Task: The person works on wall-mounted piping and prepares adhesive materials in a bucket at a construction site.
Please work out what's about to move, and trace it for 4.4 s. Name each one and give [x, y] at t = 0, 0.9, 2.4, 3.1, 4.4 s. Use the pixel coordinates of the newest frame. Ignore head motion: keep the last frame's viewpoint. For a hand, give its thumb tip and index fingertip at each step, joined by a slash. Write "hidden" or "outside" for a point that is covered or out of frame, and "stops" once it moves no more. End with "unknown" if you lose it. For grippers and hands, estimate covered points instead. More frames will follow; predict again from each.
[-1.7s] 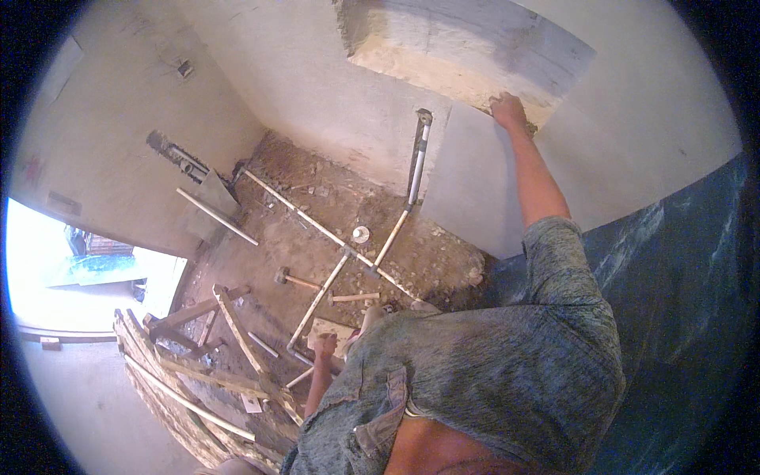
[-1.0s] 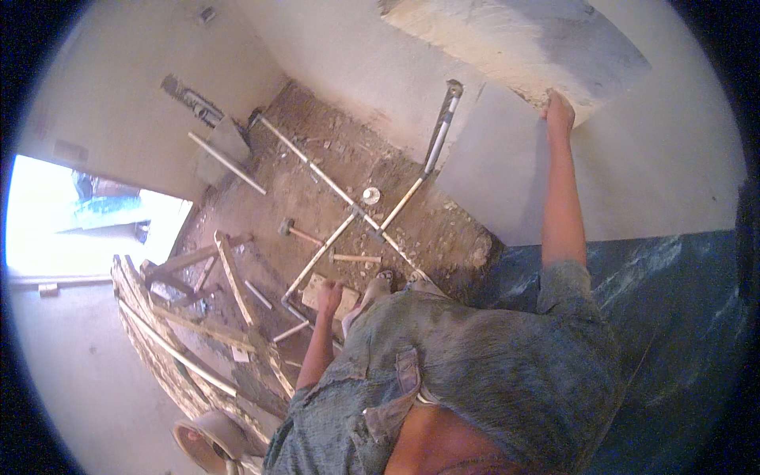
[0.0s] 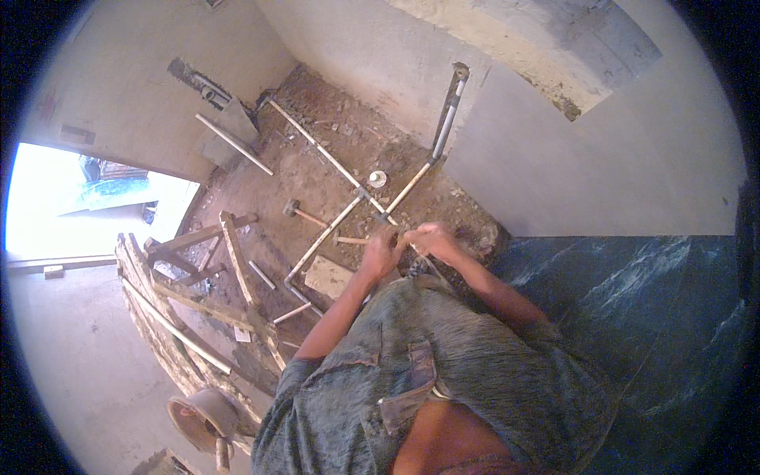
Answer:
small dark pipe fitting: [403, 239] [371, 204] hidden hidden hidden
left hand: [405, 241]/[400, 231] [370, 214]/[369, 203] [173, 255]/[172, 251] [225, 421]/[230, 425] [207, 416]/[215, 415]
right hand: [410, 235]/[412, 240] [377, 208]/[378, 192] [261, 148]/[260, 147] [252, 170]/[252, 170] [316, 202]/[319, 201]

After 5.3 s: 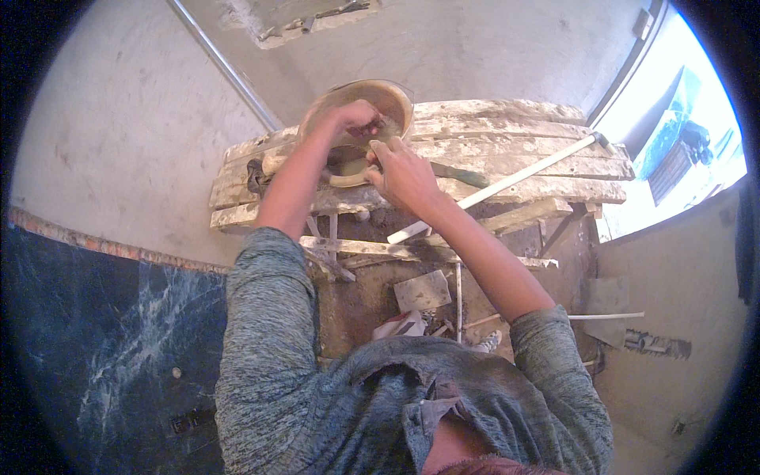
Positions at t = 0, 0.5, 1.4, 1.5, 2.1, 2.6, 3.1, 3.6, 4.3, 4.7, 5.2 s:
small dark pipe fitting: hidden hidden [377, 113] [374, 117] [374, 124] [374, 128] [374, 132] [379, 126] [370, 125] [374, 123] [370, 119]
brush with orange handle: [376, 154] [387, 123] [394, 113] [387, 116] [381, 114] [384, 116] [384, 106] [386, 116] [388, 116] [386, 113] [382, 110]
left hand: [381, 120]/[381, 128] [376, 131]/[375, 131] [378, 110]/[378, 117] [378, 115]/[374, 123] [377, 127]/[373, 137] [356, 136]/[355, 138] [374, 131]/[373, 134] [376, 124]/[373, 135] [371, 124]/[371, 132] [373, 117]/[373, 125] [371, 115]/[373, 120]
right hand: [376, 172]/[380, 148] [384, 116]/[396, 112] [403, 99]/[415, 104] [394, 99]/[407, 102] [377, 97]/[390, 95] [371, 104]/[385, 106] [386, 84]/[396, 86] [379, 111]/[391, 109] [394, 99]/[404, 101] stops

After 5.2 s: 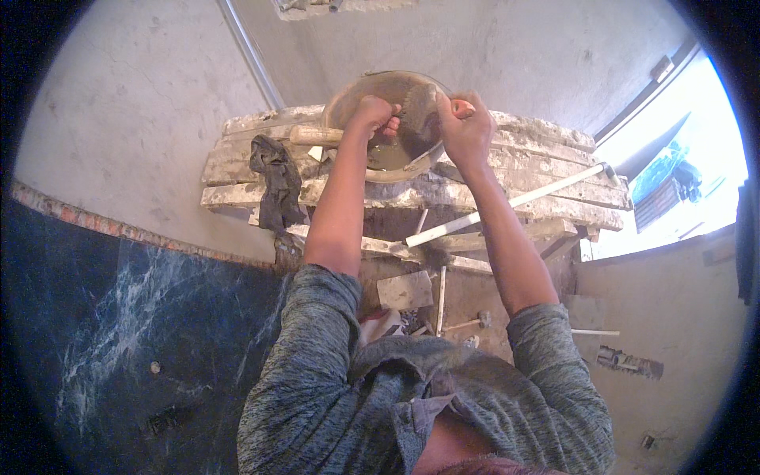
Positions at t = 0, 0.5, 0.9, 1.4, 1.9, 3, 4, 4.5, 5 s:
small dark pipe fitting: [398, 112] [397, 116] [397, 119] [397, 123] [400, 118] [422, 106] [423, 115] [419, 120] [432, 123]
brush with orange handle: [431, 107] [425, 119] [406, 112] [422, 117] [430, 108] hidden hidden hidden hidden
left hand: [400, 108]/[400, 114] [393, 133]/[390, 130] [388, 123]/[380, 120] [394, 122]/[391, 122] [396, 120]/[396, 115] [417, 104]/[418, 95] [417, 110]/[420, 113] [414, 113]/[415, 116] [430, 118]/[429, 121]
right hand: [441, 99]/[450, 104] [423, 118]/[428, 116] [419, 105]/[426, 104] [424, 107]/[431, 107] [435, 100]/[443, 97] [432, 107]/[439, 100] [433, 126]/[430, 113] [429, 129]/[426, 114] [441, 134]/[438, 118]

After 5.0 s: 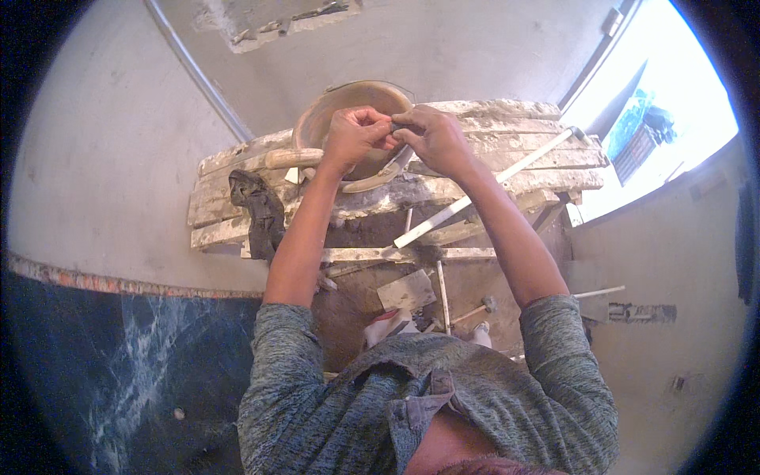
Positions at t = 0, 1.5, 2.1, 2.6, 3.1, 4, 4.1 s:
small dark pipe fitting: [393, 126] [409, 165] [384, 120] hidden hidden hidden hidden
left hand: [391, 122]/[391, 125] [403, 160]/[406, 158] [380, 112]/[379, 113] [368, 158]/[362, 162] [371, 159]/[366, 156] [370, 147]/[360, 148] [371, 146]/[361, 146]
right hand: [404, 134]/[398, 120] [417, 178]/[417, 161] [390, 123]/[389, 118] [399, 113]/[397, 109] [414, 125]/[410, 120] [468, 161]/[466, 157] [469, 161]/[467, 157]

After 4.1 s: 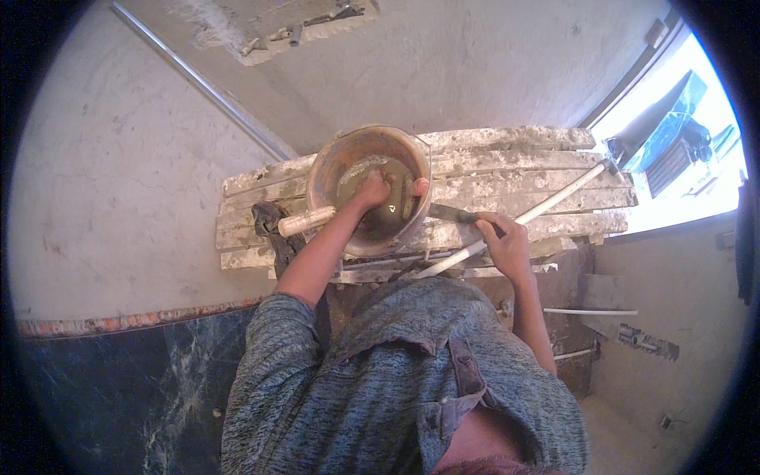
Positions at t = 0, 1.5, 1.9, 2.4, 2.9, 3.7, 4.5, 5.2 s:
left hand: [391, 176]/[382, 172] [389, 173]/[390, 175] [390, 175]/[393, 180] [393, 182]/[396, 178] [389, 163]/[393, 178] [388, 174]/[389, 176] [389, 171]/[400, 173] [391, 172]/[390, 178]
right hand: [483, 224]/[483, 215] [487, 245]/[487, 238] [492, 249]/[491, 242] [494, 254]/[494, 248] [490, 258]/[490, 252] stops

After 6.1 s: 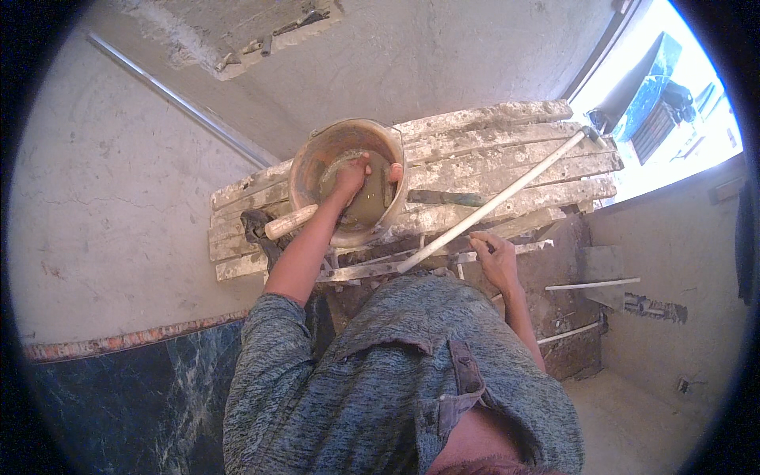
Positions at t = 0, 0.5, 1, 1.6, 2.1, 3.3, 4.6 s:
left hand: [365, 155]/[369, 171] [372, 171]/[377, 176] [369, 166]/[372, 169] [369, 166]/[371, 170] [371, 173]/[366, 166] [371, 167]/[366, 173] [374, 173]/[373, 169]

